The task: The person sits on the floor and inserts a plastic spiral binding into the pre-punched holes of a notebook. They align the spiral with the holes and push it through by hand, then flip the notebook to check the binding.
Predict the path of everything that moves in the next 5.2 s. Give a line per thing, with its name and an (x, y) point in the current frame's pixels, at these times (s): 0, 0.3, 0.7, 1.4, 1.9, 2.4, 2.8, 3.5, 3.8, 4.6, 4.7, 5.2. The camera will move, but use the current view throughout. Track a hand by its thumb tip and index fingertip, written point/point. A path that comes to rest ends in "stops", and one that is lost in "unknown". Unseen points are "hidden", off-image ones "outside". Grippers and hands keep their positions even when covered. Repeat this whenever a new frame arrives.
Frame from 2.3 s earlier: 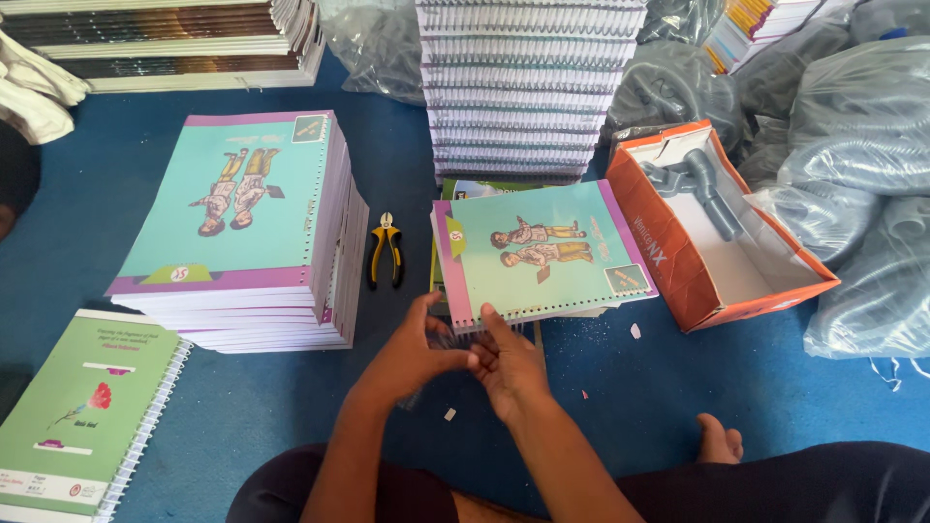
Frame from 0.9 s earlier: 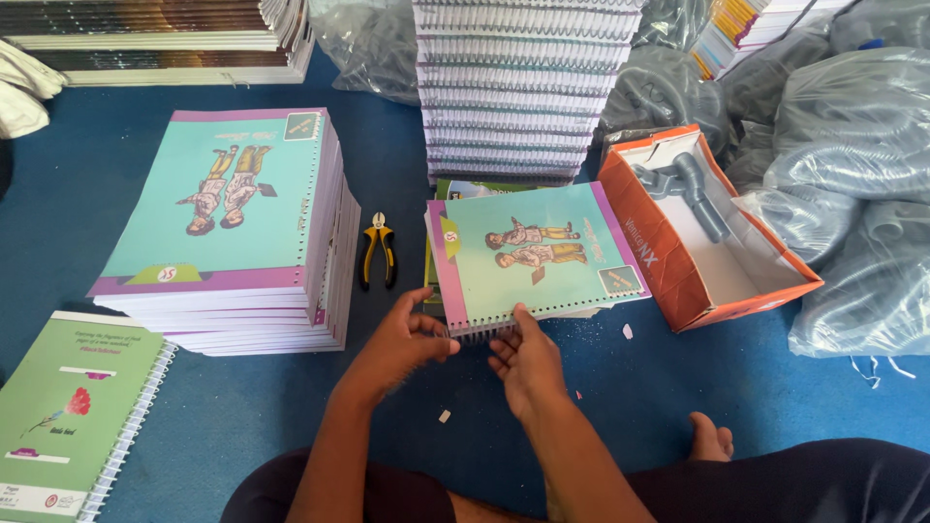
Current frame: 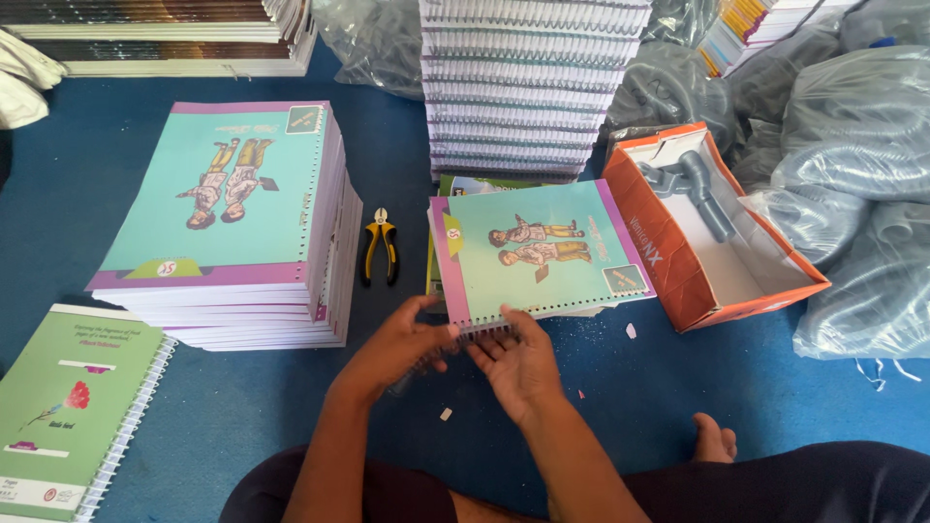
left hand: (454, 331)/(442, 303) (461, 346)/(440, 294) (463, 344)/(440, 303) (462, 340)/(438, 288) (462, 339)/(434, 292) (462, 342)/(431, 295) (460, 352)/(438, 290) (462, 343)/(440, 293) (462, 333)/(447, 302) (468, 349)/(461, 310) (469, 344)/(469, 315) (461, 345)/(463, 315)
right hand: (509, 307)/(495, 309) (492, 313)/(488, 321) (486, 317)/(484, 319) (488, 313)/(482, 323) (498, 313)/(495, 324) (531, 321)/(530, 324) (533, 302)/(518, 312) (508, 307)/(496, 320) (499, 315)/(495, 314) (519, 306)/(509, 320) (534, 313)/(522, 319) (540, 325)/(536, 327)

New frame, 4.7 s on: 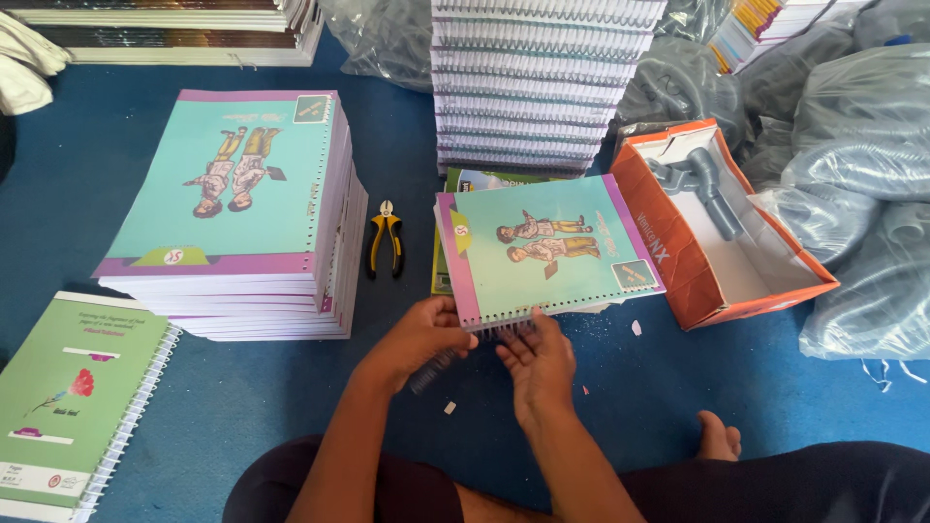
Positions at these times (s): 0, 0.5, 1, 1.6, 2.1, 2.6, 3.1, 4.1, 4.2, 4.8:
left hand: (473, 339)/(472, 310) (465, 340)/(466, 311) (461, 351)/(448, 300) (464, 348)/(445, 293) (468, 340)/(445, 291) (471, 338)/(451, 292) (474, 304)/(477, 310) (465, 330)/(451, 301) (461, 325)/(451, 305) (462, 320)/(456, 302)
right hand: (538, 309)/(526, 315) (544, 321)/(540, 323) (544, 299)/(525, 316) (518, 304)/(508, 316) (508, 307)/(502, 321) (512, 309)/(503, 318) (528, 314)/(522, 320) (547, 293)/(525, 323) (547, 294)/(520, 315) (519, 314)/(511, 309)

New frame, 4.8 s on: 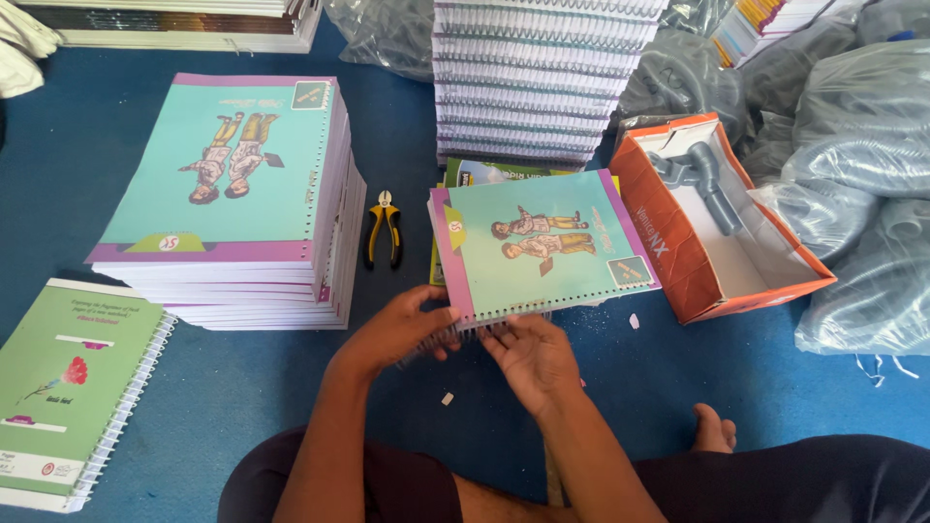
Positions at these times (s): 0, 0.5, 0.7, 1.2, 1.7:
left hand: (459, 313)/(454, 296) (461, 316)/(458, 299) (473, 342)/(456, 292) (465, 301)/(470, 312) (461, 299)/(462, 306)
right hand: (517, 308)/(508, 303) (506, 314)/(499, 306) (503, 304)/(497, 318) (516, 314)/(509, 319) (541, 319)/(533, 322)

